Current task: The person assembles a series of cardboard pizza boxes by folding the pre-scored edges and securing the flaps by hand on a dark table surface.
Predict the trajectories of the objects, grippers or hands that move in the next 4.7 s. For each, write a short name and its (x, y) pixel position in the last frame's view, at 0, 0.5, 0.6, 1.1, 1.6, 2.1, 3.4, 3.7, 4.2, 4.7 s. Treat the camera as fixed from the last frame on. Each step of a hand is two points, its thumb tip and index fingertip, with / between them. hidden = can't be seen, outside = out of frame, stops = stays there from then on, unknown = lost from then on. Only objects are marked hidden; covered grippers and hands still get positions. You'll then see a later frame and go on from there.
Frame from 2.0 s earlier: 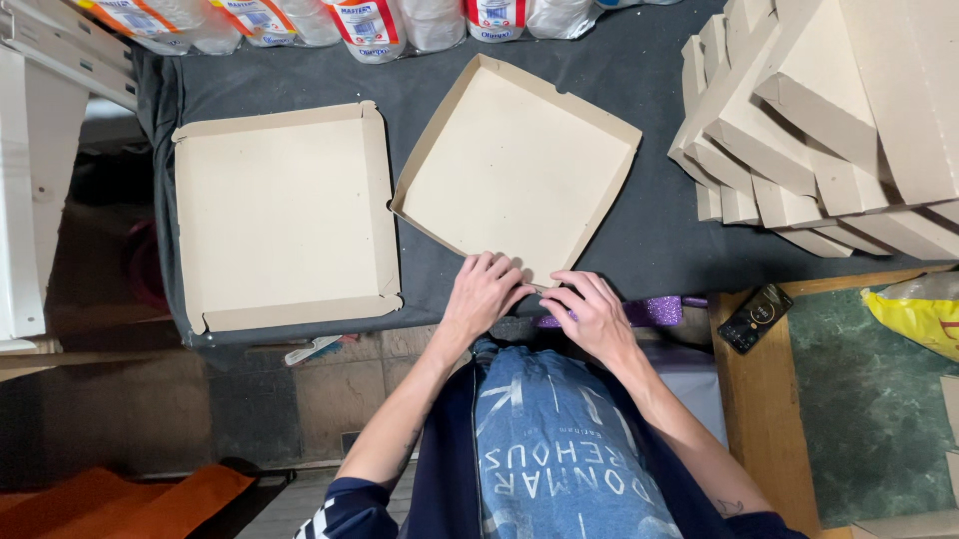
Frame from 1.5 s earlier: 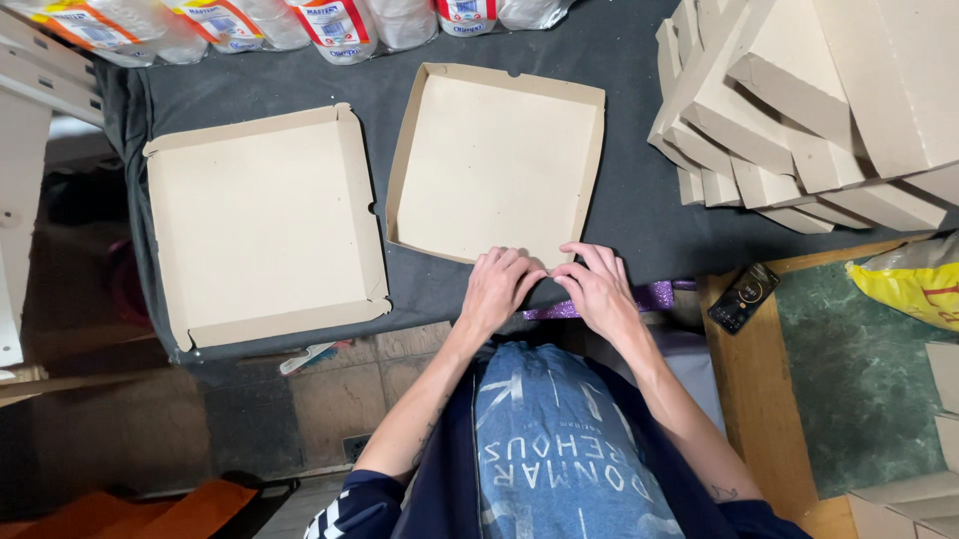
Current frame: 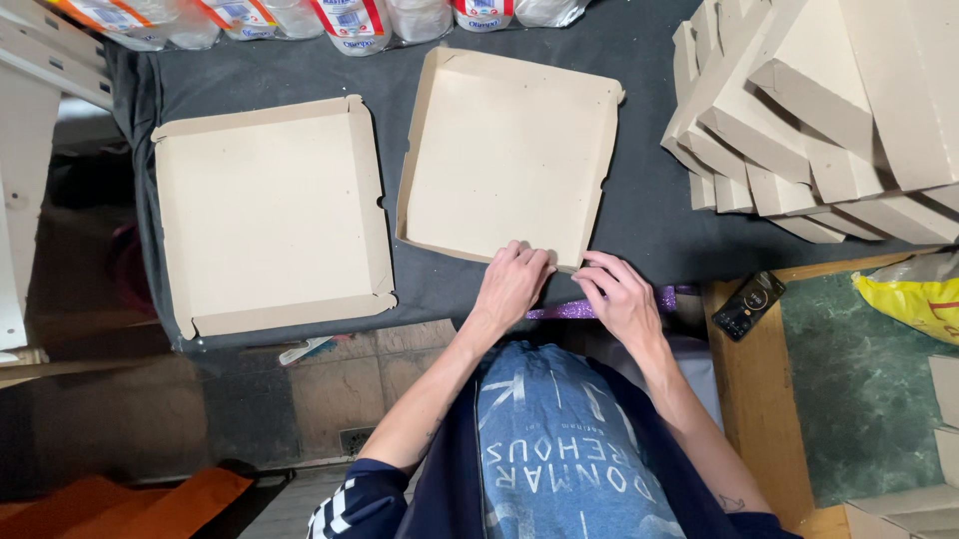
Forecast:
brown cardboard pizza box tray: (508, 159) (507, 162) (508, 164) (519, 163) (509, 147) (508, 159) (492, 205) (386, 231) (258, 188) (277, 223)
left hand: (555, 268)/(545, 269) (564, 268)/(550, 272) (564, 269)/(550, 274) (419, 262)/(428, 241) (542, 263)/(523, 260) (562, 265)/(547, 267) (302, 321)/(310, 320) (277, 380)/(203, 318) (115, 290)/(85, 274) (163, 281)/(130, 283)
right hand: (577, 279)/(575, 275) (574, 277)/(572, 271) (579, 279)/(580, 274) (642, 251)/(634, 247) (552, 281)/(551, 274) (591, 275)/(589, 271) (553, 227)/(554, 192) (490, 207)/(495, 195) (362, 228)/(381, 182) (318, 291)/(352, 217)

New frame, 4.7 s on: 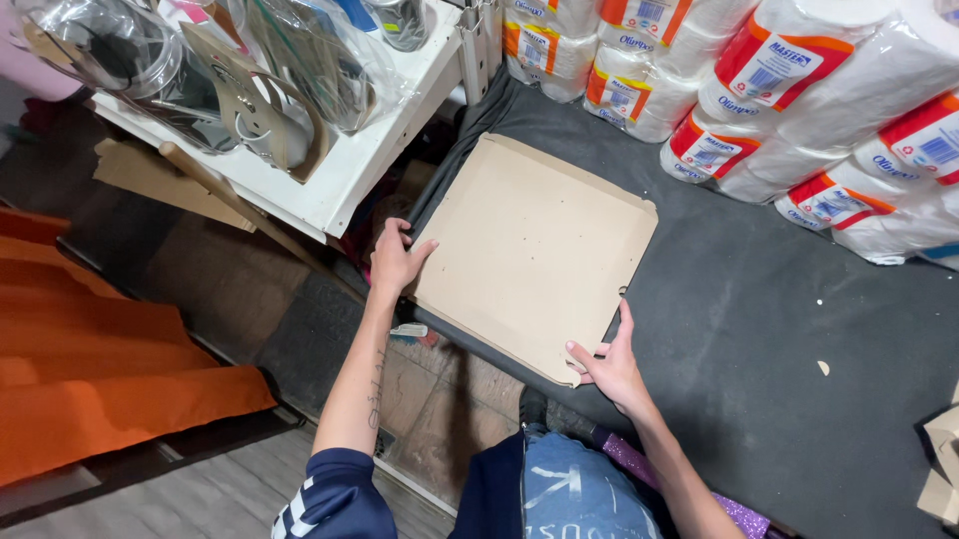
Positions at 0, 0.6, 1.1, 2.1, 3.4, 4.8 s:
brown cardboard pizza box tray: (530, 255) (533, 254) (532, 254) (556, 254) stops
brown cardboard pizza box tray: outside outside outside outside (768, 407) (761, 364)
left hand: (434, 246)/(409, 230) (436, 248)/(429, 231) (570, 294)/(546, 255) outside (673, 357)/(694, 320) (794, 495)/(767, 482)
right hand: (567, 345)/(624, 303) (573, 351)/(618, 309) (688, 403)/(702, 368) outside (906, 501)/(921, 474) (821, 510)/(820, 506)

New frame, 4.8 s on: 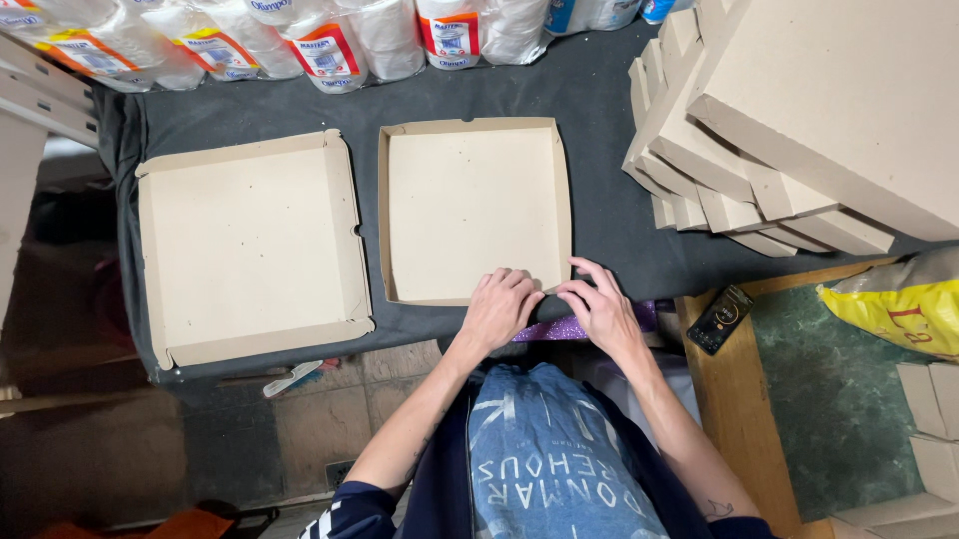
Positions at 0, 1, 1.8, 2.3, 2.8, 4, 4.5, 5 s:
brown cardboard pizza box tray: (474, 213) (482, 190) (487, 187) (506, 195) (503, 181) (478, 209) (486, 193) (471, 193)
left hand: (544, 296)/(530, 300) (476, 304)/(468, 297) (534, 287)/(527, 289) (414, 300)/(428, 280) (524, 302)/(516, 281) (459, 347)/(485, 300) (486, 320)/(475, 312) (527, 294)/(530, 283)
right hand: (561, 294)/(561, 291) (516, 319)/(516, 311) (549, 294)/(547, 291) (613, 281)/(611, 273) (530, 310)/(532, 300) (601, 275)/(601, 273) (532, 312)/(529, 306) (544, 297)/(543, 293)

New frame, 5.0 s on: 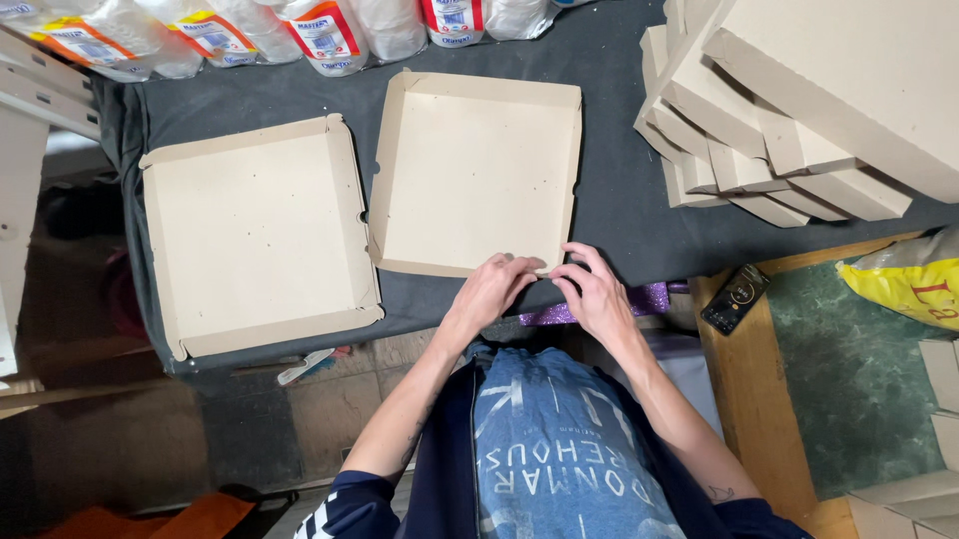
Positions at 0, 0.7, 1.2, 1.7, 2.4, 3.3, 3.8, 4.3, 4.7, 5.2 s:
brown cardboard pizza box tray: (478, 175) (487, 187) (484, 190) (492, 216) (313, 227) (255, 240) stops
left hand: (537, 278)/(540, 266) (482, 320)/(491, 295) (361, 220)/(387, 201) (347, 238)/(359, 230) (199, 330)/(149, 295) (131, 300)/(124, 312) (145, 295)/(133, 307) (154, 295)/(141, 307) (219, 254)/(187, 249) (694, 71)/(690, 31)
right hand: (555, 280)/(554, 276) (602, 275)/(598, 275) (599, 207)/(585, 193) (599, 201)/(591, 199) (401, 203)/(414, 157) (312, 263)/(347, 225) (327, 311)/(347, 240) (335, 301)/(356, 243) (470, 225)/(491, 191) outside

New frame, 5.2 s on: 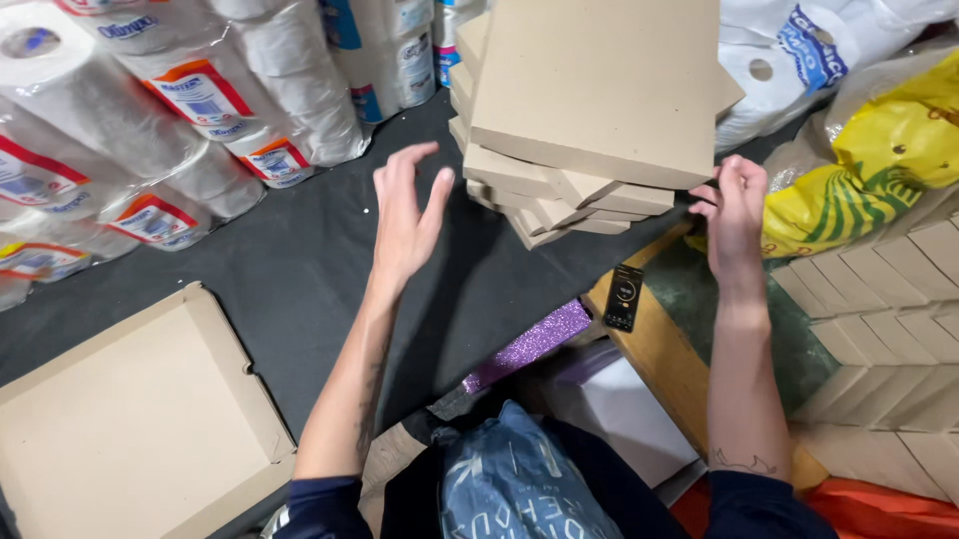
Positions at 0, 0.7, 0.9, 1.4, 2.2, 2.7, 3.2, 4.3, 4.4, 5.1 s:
brown cardboard pizza box tray: (596, 72) (519, 167) (427, 280) (366, 297) (359, 315) (365, 314) (370, 311) (352, 288) (352, 288) (374, 284)
left hand: (453, 178)/(439, 150) (409, 276)/(385, 213) (312, 341)/(313, 310) (267, 394)/(246, 370) (376, 377)/(369, 364) (447, 367)/(437, 375) (445, 375)/(434, 379) (425, 360)/(416, 366) (425, 361)/(417, 367) (338, 401)/(331, 393)
right hand: (737, 159)/(732, 163) (650, 288)/(675, 222) (554, 308)/(549, 255) (467, 303)/(469, 273) (463, 342)/(457, 332) (475, 363)/(469, 363) (493, 350)/(491, 346) (447, 356)/(449, 351) (446, 357)/(448, 353) (475, 328)/(476, 326)

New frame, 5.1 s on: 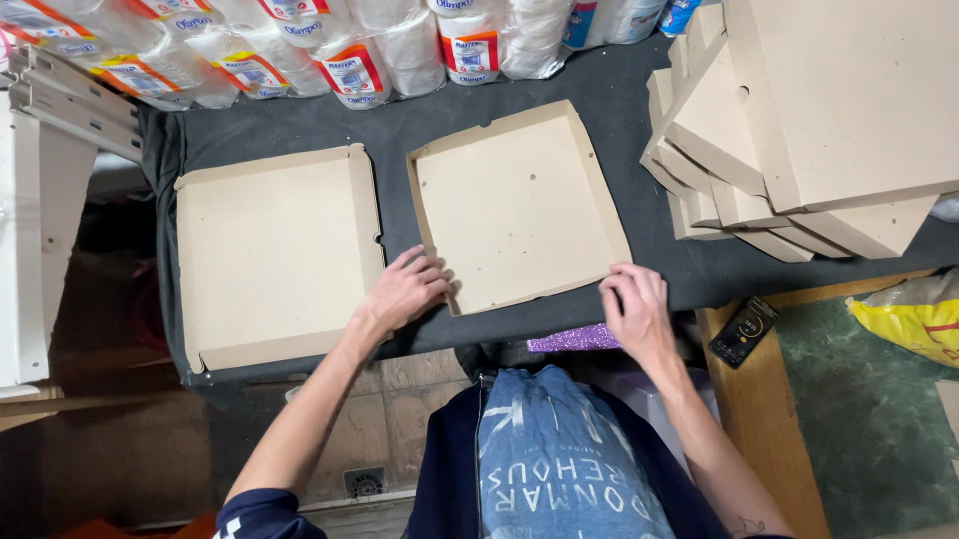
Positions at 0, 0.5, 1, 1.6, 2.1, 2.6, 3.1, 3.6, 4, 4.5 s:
brown cardboard pizza box tray: (518, 207) (506, 204) (505, 202) (520, 207) (495, 197) (492, 203) (495, 209) (509, 214) (513, 209) (528, 225)
left hand: (446, 298)/(444, 289) (539, 308)/(526, 310) (538, 305)/(529, 308) (431, 306)/(445, 284) (528, 306)/(520, 301) (537, 308)/(533, 310) (527, 313)/(521, 311) (425, 302)/(431, 295) (435, 321)/(451, 315) (448, 318)/(453, 290)
right hand: (602, 289)/(604, 288) (563, 316)/(563, 314) (552, 313)/(554, 312) (629, 286)/(631, 283) (545, 318)/(544, 311) (557, 315)/(556, 312) (580, 315)/(579, 312) (613, 290)/(612, 287) (600, 298)/(594, 281) (601, 295)/(591, 291)

